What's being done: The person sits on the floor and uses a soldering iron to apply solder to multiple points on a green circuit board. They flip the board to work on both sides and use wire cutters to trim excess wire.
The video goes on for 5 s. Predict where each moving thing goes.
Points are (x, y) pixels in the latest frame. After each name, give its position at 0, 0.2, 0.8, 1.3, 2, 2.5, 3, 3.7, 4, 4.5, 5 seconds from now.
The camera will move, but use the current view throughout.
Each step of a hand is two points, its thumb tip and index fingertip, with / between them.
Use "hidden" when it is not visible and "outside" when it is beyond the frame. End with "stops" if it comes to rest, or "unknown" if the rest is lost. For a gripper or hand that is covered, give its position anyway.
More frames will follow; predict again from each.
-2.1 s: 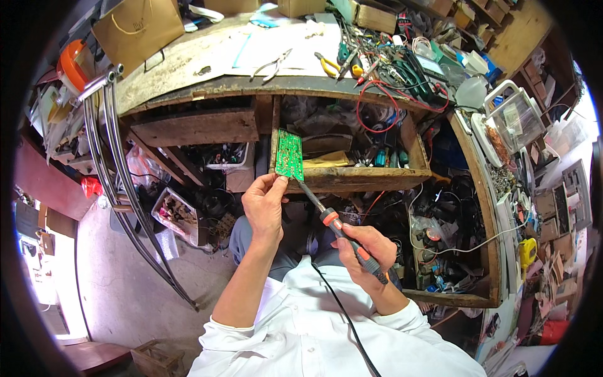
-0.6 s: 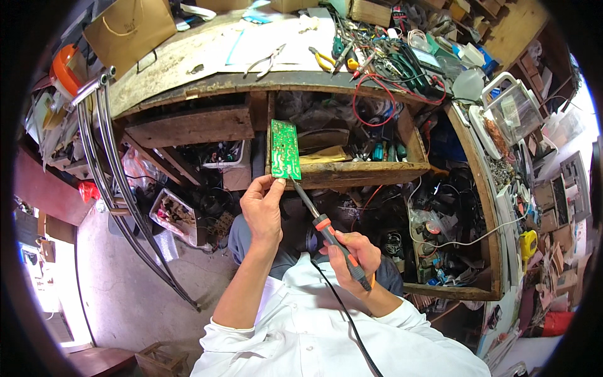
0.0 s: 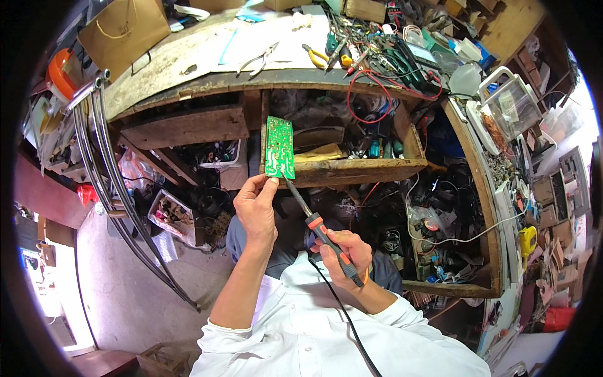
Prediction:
grey and orange soldering iron: (322, 231) (323, 231) (330, 216) (326, 222) (319, 226) (357, 214) (340, 210) (320, 201) (320, 200) (319, 200) (334, 191)
left hand: (272, 179)/(272, 174) (274, 178)/(273, 175) (274, 167)/(273, 163) (271, 168)/(271, 166) (270, 167)/(270, 167) (257, 169)/(255, 166) (259, 163)/(260, 162) (269, 164)/(268, 163) (270, 163)/(268, 161) (271, 163)/(268, 160) (270, 144)/(267, 141)
right hand: (320, 247)/(330, 235) (321, 247)/(330, 234) (332, 229)/(337, 216) (329, 237)/(335, 222) (320, 241)/(325, 226) (358, 228)/(365, 213) (341, 221)/(347, 205) (328, 212)/(330, 199) (327, 210)/(329, 199) (324, 210)/(326, 199) (341, 199)/(342, 188)

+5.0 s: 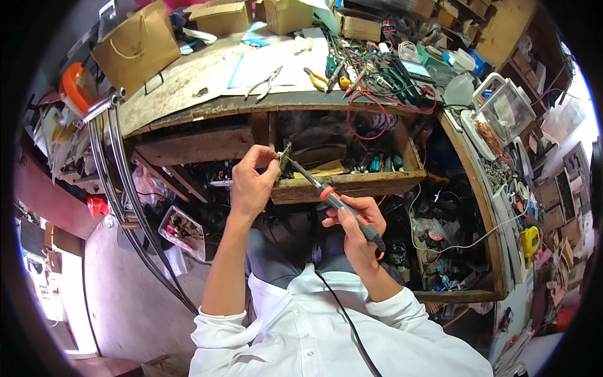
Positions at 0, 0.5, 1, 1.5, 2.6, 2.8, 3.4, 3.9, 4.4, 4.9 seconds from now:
grey and orange soldering iron: (335, 203) (337, 202) (335, 196) (334, 195) (305, 203) stops
left hand: (277, 162)/(274, 159) (277, 156)/(276, 156) (279, 154)/(277, 155) (278, 153)/(277, 154) (266, 156)/(269, 158) (269, 156)/(271, 159) stops
right hand: (342, 210)/(343, 200) (345, 209)/(347, 198) (336, 211)/(338, 194) (329, 204)/(337, 190) (301, 209)/(310, 199) (299, 211)/(306, 201) (303, 208)/(310, 199) (301, 210)/(306, 200) stops

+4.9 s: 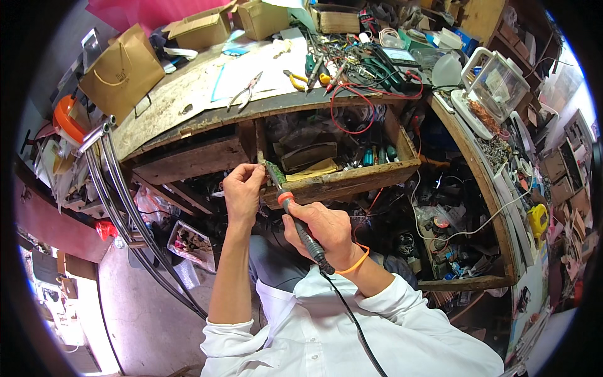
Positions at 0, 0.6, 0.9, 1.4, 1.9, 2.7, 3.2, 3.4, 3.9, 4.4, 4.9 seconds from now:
green circuit board: (276, 173) (277, 172) (276, 170) (275, 173) (270, 173) (268, 164) (258, 173) (260, 177) (262, 181) (266, 179) (262, 183)
grey and orange soldering iron: (292, 209) (297, 206) (312, 198) (320, 198) (323, 197) stops
left hand: (261, 166)/(264, 169) (264, 167)/(266, 170) (268, 171)/(267, 171) (264, 177)/(264, 160) (281, 182)/(263, 157) (241, 174)/(242, 169) (230, 179)/(238, 178) (232, 181)/(238, 180) (236, 184)/(245, 183) (251, 188)/(249, 196) (238, 192)/(244, 192)
right hand: (292, 218)/(292, 206) (296, 212)/(298, 200) (306, 200)/(311, 190) (315, 198)/(319, 188) (319, 199)/(323, 188) (322, 206)/(328, 191) (327, 206)/(332, 193) stops

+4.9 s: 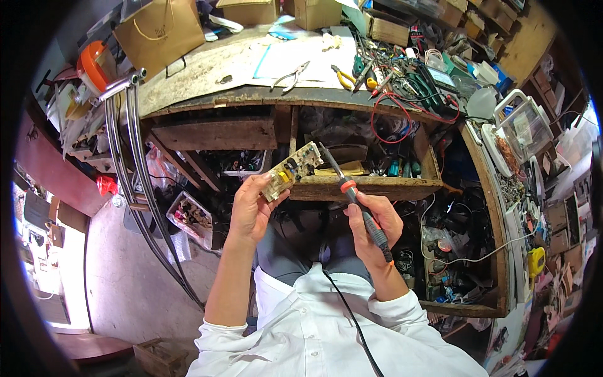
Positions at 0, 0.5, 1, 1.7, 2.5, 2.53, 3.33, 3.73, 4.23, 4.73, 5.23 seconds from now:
green circuit board: (291, 171) (289, 174) (288, 174) (312, 180) (324, 159) (323, 159) (304, 177) stops
grey and orange soldering iron: (355, 200) (357, 201) (376, 178) (366, 173) (359, 175) (358, 176) (351, 200) (368, 230) (360, 231) (361, 233) (365, 234)
left hand: (264, 175)/(270, 176) (259, 175)/(269, 174) (260, 177)/(271, 175) (278, 171)/(286, 172) (328, 168)/(328, 166) (327, 169)/(326, 167) (291, 183)/(288, 176) (291, 190)/(285, 180) (292, 193)/(285, 179) (293, 193)/(287, 176) (302, 196)/(292, 171)
right hand: (354, 207)/(360, 196) (356, 208)/(362, 196) (384, 183)/(384, 174) (348, 185)/(363, 174) (351, 183)/(355, 179) (350, 184)/(352, 180) (347, 213)/(355, 193) (376, 238)/(374, 224) (369, 239)/(366, 226) (370, 240)/(368, 227) (375, 241)/(373, 228)

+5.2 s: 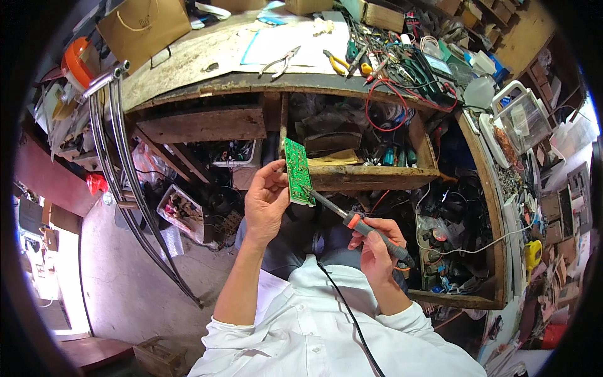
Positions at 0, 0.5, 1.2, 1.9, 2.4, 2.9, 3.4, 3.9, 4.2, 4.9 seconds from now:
green circuit board: (299, 172) (304, 168) (311, 165) (300, 171) stops
grey and orange soldering iron: (361, 227) (372, 212) (380, 207) (368, 217) (360, 217) (355, 218) (356, 219) (354, 223) stops
left hand: (294, 188)/(282, 161) (306, 181)/(298, 154) (320, 183)/(314, 150) (298, 190)/(283, 162) (290, 190)/(276, 163) (289, 189)/(276, 162) (292, 189)/(279, 161) (292, 188)/(280, 159) stops
right hand: (371, 235)/(369, 220) (392, 217)/(385, 208) (399, 210)/(388, 202) (386, 219)/(375, 212) (375, 222)/(368, 211) (370, 224)/(364, 211) (369, 227)/(365, 213) (365, 232)/(363, 217) (359, 234)/(359, 219) (358, 238)/(357, 223)

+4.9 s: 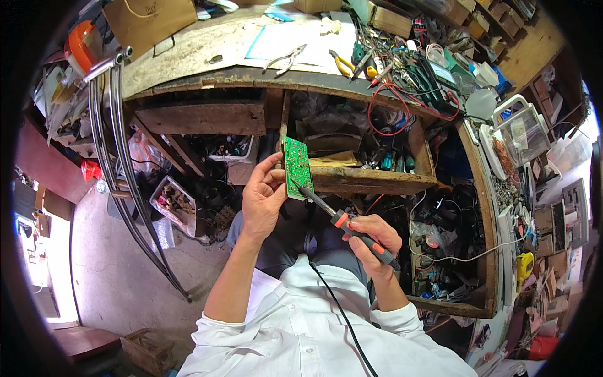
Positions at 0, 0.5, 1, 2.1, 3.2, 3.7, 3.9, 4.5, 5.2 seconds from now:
green circuit board: (298, 169) (298, 169) (298, 168) (300, 167) (299, 161) (304, 158) (307, 157) (317, 129) (317, 125)
grey and orange soldering iron: (348, 226) (348, 226) (347, 227) (350, 227) (348, 220) (475, 124) (486, 105) (492, 51) (488, 52)
left hand: (292, 183)/(281, 154) (293, 182)/(282, 153) (293, 181)/(280, 152) (294, 181)/(284, 158) (291, 174)/(281, 160) (298, 166)/(298, 154) (296, 168)/(298, 160) (304, 138)/(302, 134) (307, 135)/(302, 130)
right hand: (353, 240)/(353, 226) (353, 241)/(353, 226) (352, 240)/(352, 226) (354, 240)/(355, 225) (348, 231)/(351, 218) (479, 134)/(486, 130) (496, 116)/(496, 107) (496, 44)/(497, 47) (472, 42)/(471, 46)

